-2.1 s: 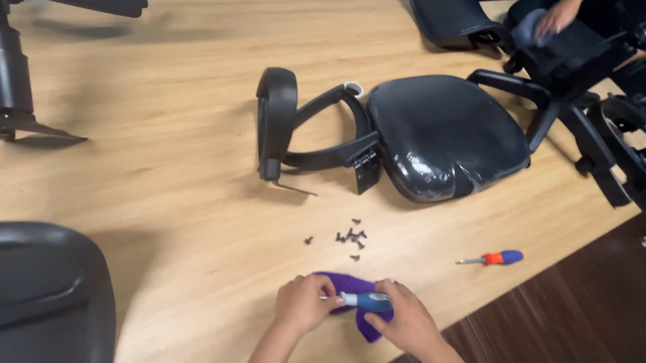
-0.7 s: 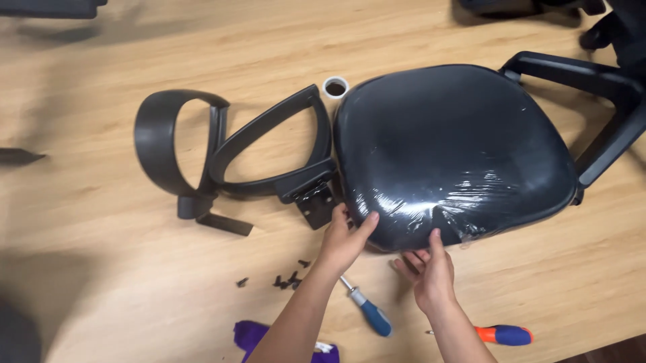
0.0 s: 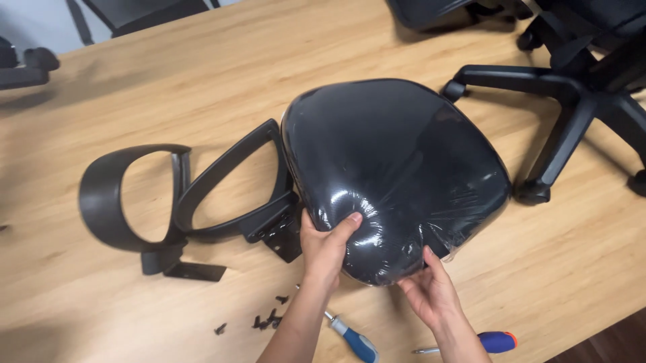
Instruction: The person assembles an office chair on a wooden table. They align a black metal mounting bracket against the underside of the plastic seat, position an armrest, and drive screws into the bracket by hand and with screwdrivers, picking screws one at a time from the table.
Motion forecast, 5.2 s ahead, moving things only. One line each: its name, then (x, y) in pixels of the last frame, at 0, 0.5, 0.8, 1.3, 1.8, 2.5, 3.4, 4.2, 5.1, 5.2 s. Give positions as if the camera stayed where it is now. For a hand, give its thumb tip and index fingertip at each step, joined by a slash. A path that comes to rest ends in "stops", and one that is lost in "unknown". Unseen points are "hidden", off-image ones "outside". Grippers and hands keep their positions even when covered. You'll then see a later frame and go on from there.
black chair seat: (394, 176) (335, 141) (203, 209) outside outside outside outside outside outside outside
left hand: (357, 215)/(334, 198) (245, 303)/(202, 230) outside/(78, 334) outside outside outside outside outside outside outside
right hand: (426, 247)/(407, 242) (459, 211)/(389, 196) (384, 219)/(348, 218) (258, 277)/(237, 284) (227, 347)/(241, 328) (211, 305)/(226, 285) (212, 300)/(224, 283) (245, 283)/(253, 270) (210, 324)/(228, 295) (210, 324)/(226, 295)

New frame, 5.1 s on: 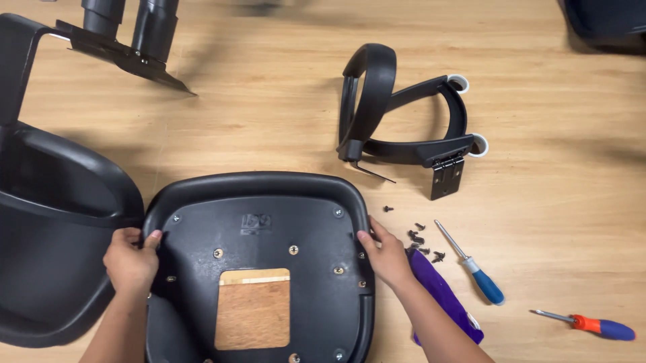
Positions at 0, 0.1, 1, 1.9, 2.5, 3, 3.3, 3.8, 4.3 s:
black chair seat: (258, 277) (258, 279) (210, 276) (251, 295) stops
black loop armrest with metal bracket: (366, 106) (366, 106) (366, 106) (378, 106) (420, 107) (335, 146) (302, 202) (283, 239) (282, 238)
left hand: (159, 234)/(136, 235) (159, 236)/(135, 240) (246, 238)/(211, 205) (237, 229)/(199, 198) (255, 226)/(219, 195) (270, 217)/(252, 194) (262, 257)/(244, 228) (249, 281)/(244, 255) (249, 277)/(252, 266)
right hand: (359, 233)/(370, 217) (359, 233)/(368, 216) (338, 225)/(346, 223) (350, 139)/(360, 137) (437, 94)/(432, 102) (381, 134)/(379, 156) (344, 191)/(340, 214) (346, 222)/(330, 225) (352, 243)/(334, 247)

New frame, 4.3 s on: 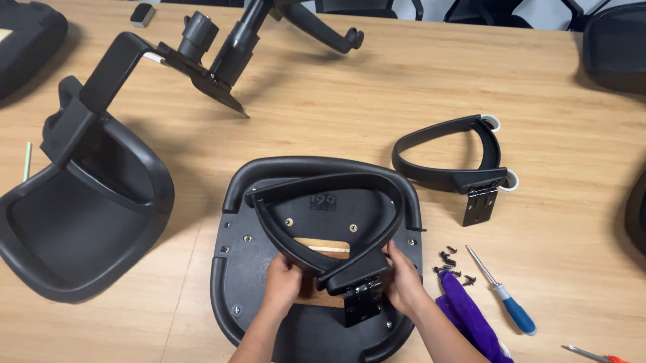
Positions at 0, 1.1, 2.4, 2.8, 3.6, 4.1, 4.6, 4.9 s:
left hand: (302, 259)/(303, 252) (380, 293)/(349, 257) (379, 289)/(347, 253) stops
right hand: (392, 241)/(375, 246) (389, 242)/(371, 247) (381, 249)/(374, 246) (375, 267)/(368, 251) stops

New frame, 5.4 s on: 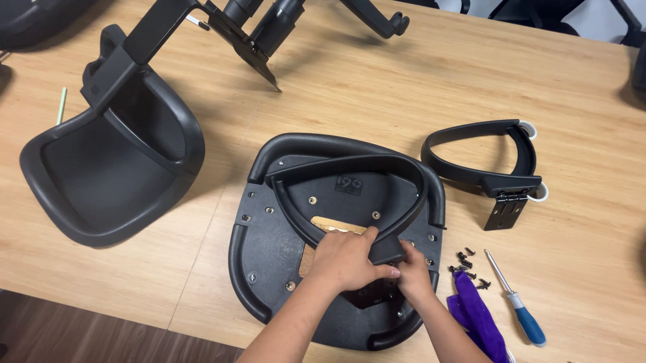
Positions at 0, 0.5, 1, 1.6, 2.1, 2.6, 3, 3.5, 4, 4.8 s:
black loop armrest with metal bracket: (350, 212) (350, 211) (349, 212) (349, 212) (349, 213) (348, 212) (348, 212) (348, 212) (348, 212) (274, 178)
left hand: (399, 278)/(368, 245) (399, 279)/(367, 246) (399, 279)/(367, 245) (398, 280)/(367, 246) (399, 280)/(368, 243) (399, 280)/(367, 244) (399, 280)/(367, 245) (399, 280)/(366, 244) (398, 280)/(366, 246) (305, 177)/(292, 180)
right hand: (389, 260)/(384, 246) (388, 261)/(383, 247) (389, 261)/(384, 247) (387, 259)/(383, 246) (389, 262)/(383, 246) (387, 259)/(382, 246) (388, 260)/(383, 246) (388, 260)/(383, 245) (385, 259)/(381, 246) (382, 245)/(377, 247)

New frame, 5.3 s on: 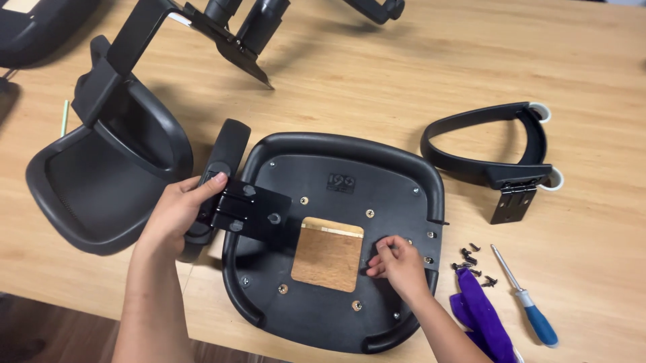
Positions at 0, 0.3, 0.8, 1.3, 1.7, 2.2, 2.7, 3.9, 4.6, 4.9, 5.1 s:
black chair seat: (333, 242) (333, 242) (333, 242) (333, 242) (337, 227) (325, 214) (305, 210) stops
black loop armrest with metal bracket: (222, 194) (218, 202) (201, 192) (205, 187) (203, 189) (203, 201) (204, 182) (195, 200) (187, 202) (189, 205) (187, 209)
left hand: (224, 178)/(227, 187) (219, 177)/(221, 190) (211, 151)/(226, 173) (204, 153)/(226, 172) (210, 170)/(225, 177) (210, 188)/(224, 181) (216, 207)/(222, 175) (217, 214)/(216, 195) stops
right hand: (381, 243)/(377, 247) (359, 238)/(363, 243) (317, 206)/(333, 210) (304, 164)/(321, 124) (303, 159)/(327, 141) (310, 143)/(329, 120) (310, 169)/(325, 139) (259, 227)/(266, 188) (254, 224)/(268, 185) (254, 228)/(263, 190) (256, 231)/(263, 192)

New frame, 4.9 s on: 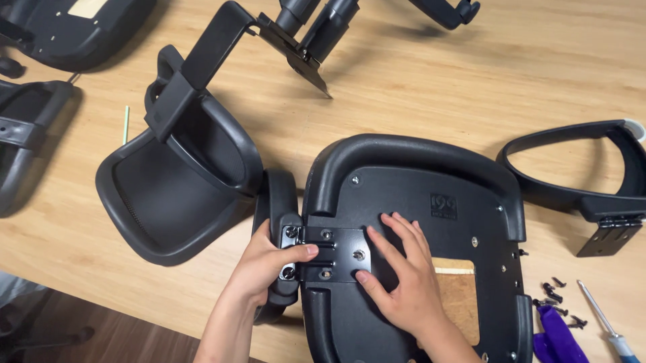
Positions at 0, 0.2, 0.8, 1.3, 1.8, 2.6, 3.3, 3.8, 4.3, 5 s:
black loop armrest with metal bracket: (280, 242) (279, 247) (281, 252) (278, 252) (287, 249) (273, 250) (277, 249) (276, 250) (273, 250) (271, 253)
small black screw: hidden hidden hidden (539, 292) (492, 230) (366, 240) (337, 240) (334, 240) hidden hidden
left hand: (314, 250)/(302, 227) (316, 254)/(304, 231) (303, 256)/(295, 236) (297, 256)/(290, 237) (321, 254)/(306, 232) (322, 255)/(304, 235) (322, 261)/(301, 234) stops
right hand: (358, 274)/(370, 230) (361, 278)/(370, 233) (524, 274)/(530, 266) (541, 298)/(546, 294) (504, 242)/(504, 229) (369, 243)/(367, 226) (346, 245)/(349, 233) (343, 243)/(338, 229) (330, 249)/(339, 243) (324, 244)/(344, 240)

